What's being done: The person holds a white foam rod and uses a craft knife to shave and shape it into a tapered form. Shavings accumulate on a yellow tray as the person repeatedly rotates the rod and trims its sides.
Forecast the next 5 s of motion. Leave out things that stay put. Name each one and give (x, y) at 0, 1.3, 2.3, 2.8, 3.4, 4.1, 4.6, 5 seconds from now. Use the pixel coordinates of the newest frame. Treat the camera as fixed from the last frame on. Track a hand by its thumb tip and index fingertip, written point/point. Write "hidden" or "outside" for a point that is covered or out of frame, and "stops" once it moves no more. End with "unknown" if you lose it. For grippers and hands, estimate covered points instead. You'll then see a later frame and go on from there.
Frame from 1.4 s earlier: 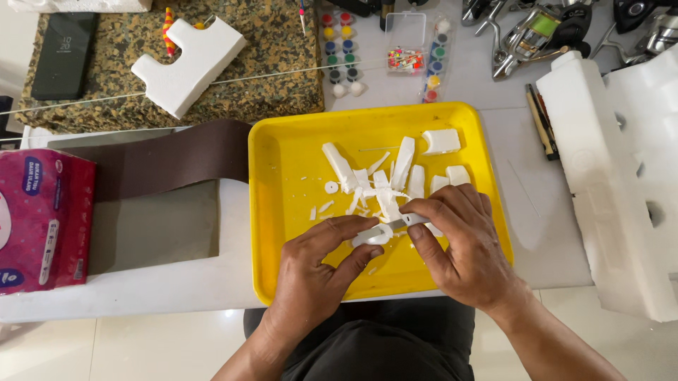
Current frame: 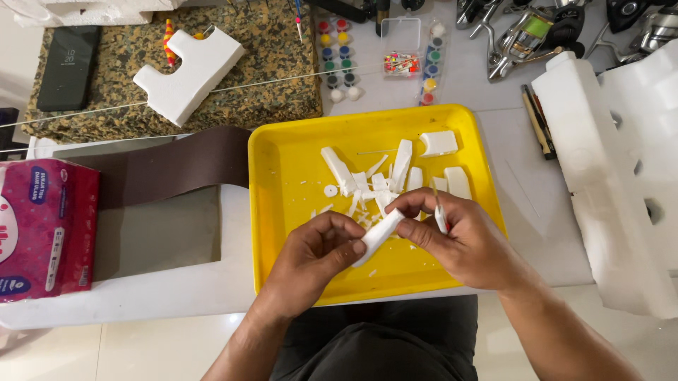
white foam rod: (378, 236) (372, 228) (379, 227) (377, 230) (381, 234) (374, 238) (369, 223) (359, 216)
white and red craft knife: (440, 215) (398, 245) (402, 223) (403, 215) (397, 211) (408, 193) (409, 213) (422, 189)
left hand: (362, 247)/(360, 237) (361, 241)/(369, 223) (368, 242)/(373, 221) (368, 243)/(371, 223) (370, 248)/(371, 212) (366, 250)/(371, 215) (356, 229)/(357, 203) (349, 226)/(342, 193)
right hand: (397, 225)/(391, 215) (397, 253)/(401, 242) (402, 230)/(401, 224) (404, 221)/(406, 217) (398, 219)/(400, 216) (415, 202)/(415, 200) (417, 209)/(389, 195) (428, 214)/(434, 151)

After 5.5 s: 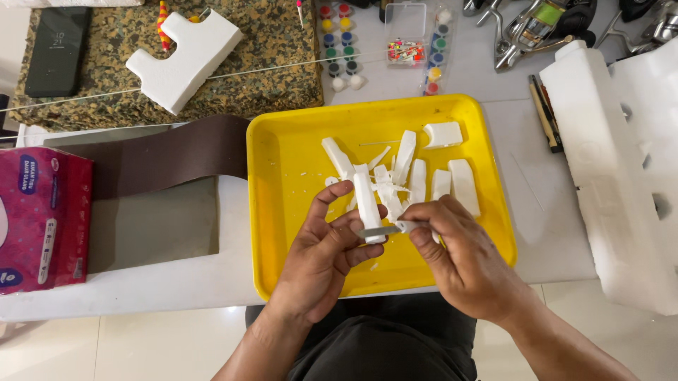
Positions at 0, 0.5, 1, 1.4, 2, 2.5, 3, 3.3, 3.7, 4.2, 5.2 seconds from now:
white foam rod: (368, 207) (372, 211) (375, 217) (376, 218) (379, 224) (379, 224) (377, 228) (377, 231) (376, 232) (375, 236) (373, 229)
white and red craft knife: (404, 226) (395, 240) (407, 217) (395, 231) (403, 211) (405, 206) (410, 200) (399, 206) (408, 202) (410, 195) (439, 197)
left hand: (358, 223)/(349, 191) (363, 226)/(362, 192) (367, 236)/(365, 196) (366, 234)/(367, 197) (369, 241)/(370, 203) (369, 240)/(369, 203) (367, 242)/(369, 204) (367, 245)/(367, 208) (367, 247)/(367, 205) (366, 250)/(365, 212) (362, 243)/(358, 209)
right hand: (413, 234)/(405, 222) (397, 249)/(404, 237) (409, 226)/(411, 218) (400, 237)/(404, 232) (403, 218)/(408, 217) (405, 212)/(410, 214) (412, 205)/(416, 210) (401, 212)/(405, 214) (407, 206)/(410, 213) (412, 200)/(411, 202) (402, 229)/(401, 148)

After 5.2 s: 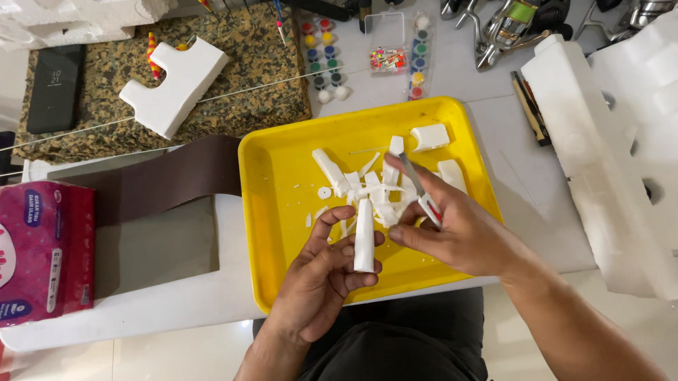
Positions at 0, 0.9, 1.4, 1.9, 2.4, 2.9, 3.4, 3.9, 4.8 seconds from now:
white foam rod: (364, 236) (379, 234) (374, 225) (373, 228) (375, 235) (379, 239) (368, 241) (364, 229) (369, 233)
white and red craft knife: (426, 200) (419, 184) (390, 250) (398, 224) (396, 214) (397, 206) (403, 193) (391, 233) (398, 224)
left hand: (354, 251)/(350, 217) (369, 253)/(372, 219) (365, 247)/(367, 210) (366, 250)/(366, 213) (367, 255)/(367, 220) (370, 258)/(366, 227) (362, 258)/(360, 222) (353, 244)/(357, 217) (361, 248)/(363, 220)
right hand: (392, 234)/(386, 155) (413, 197)/(394, 182) (390, 257)/(399, 251) (397, 228)/(410, 230) (396, 221)/(410, 225) (399, 209)/(409, 213) (404, 196)/(415, 204) (393, 242)/(397, 240) (398, 229)/(410, 230)

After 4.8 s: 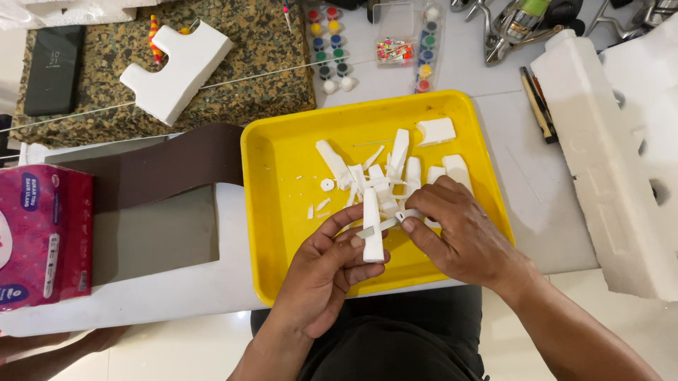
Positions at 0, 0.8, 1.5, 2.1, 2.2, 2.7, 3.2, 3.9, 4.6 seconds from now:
white foam rod: (372, 225) (374, 229) (376, 241) (374, 229) (382, 231) (372, 217) (376, 219) (375, 222) (375, 225)
white and red craft knife: (402, 217) (392, 218) (396, 207) (418, 180) (416, 186) (404, 212) (395, 237) (403, 206) (389, 217)
left hand: (364, 240)/(366, 212) (368, 244)/(367, 214) (369, 255)/(368, 228) (367, 246)/(360, 211) (372, 249)/(370, 222) (361, 232)/(367, 211) (367, 235)/(372, 211) (364, 236)/(369, 213) (368, 243)/(371, 208)
right hand: (402, 222)/(413, 223) (394, 223)/(407, 228) (398, 211)/(415, 221) (416, 191)/(400, 194) (399, 212)/(380, 183) (411, 219)/(403, 214) (393, 243)/(410, 244) (403, 210)/(419, 216) (387, 224)/(398, 226)

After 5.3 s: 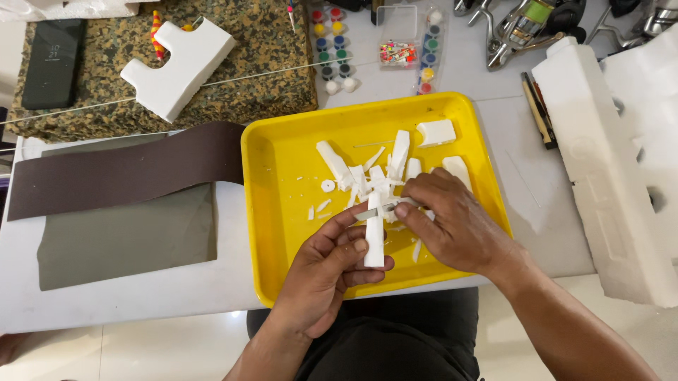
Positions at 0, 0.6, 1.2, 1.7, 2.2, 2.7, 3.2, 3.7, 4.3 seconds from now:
white and red craft knife: (398, 204) (405, 195) (401, 192) (428, 178) (405, 225) (411, 205) (403, 212) (403, 200) (415, 190)
right hand: (397, 207)/(412, 215) (404, 199)/(415, 205) (400, 200)/(415, 206) (405, 202)/(380, 186) (404, 233)/(413, 230) (413, 210)/(419, 207) (403, 218)/(413, 221) (405, 206)/(412, 208) (417, 194)/(417, 197)

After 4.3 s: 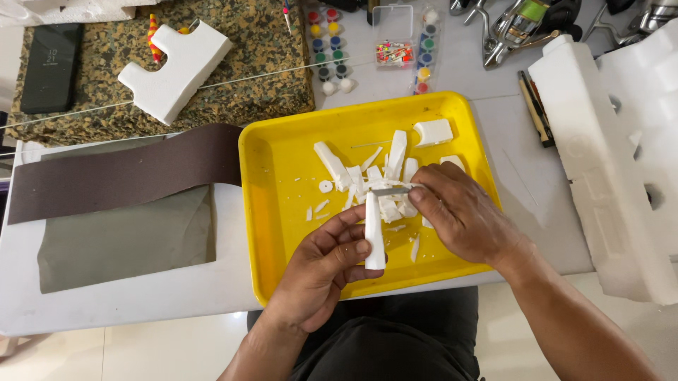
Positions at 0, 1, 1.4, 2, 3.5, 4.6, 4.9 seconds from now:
white foam rod: (374, 231) (377, 227) (379, 237) (374, 221) (377, 227) (373, 229) (355, 206)
white and red craft knife: (412, 189) (395, 219) (406, 192) (399, 237) (396, 210) (407, 186) (418, 190)
left hand: (368, 248)/(374, 211) (371, 247)/(379, 211) (372, 249)/(381, 213) (365, 236)/(372, 205) (369, 242)/(372, 212) (366, 242)/(368, 213) (364, 226)/(353, 200)
right hand: (414, 193)/(415, 196) (394, 226)/(402, 228) (406, 198)/(414, 205) (398, 245)/(399, 243) (394, 216)/(398, 217) (406, 190)/(416, 203) (384, 230)/(380, 211)

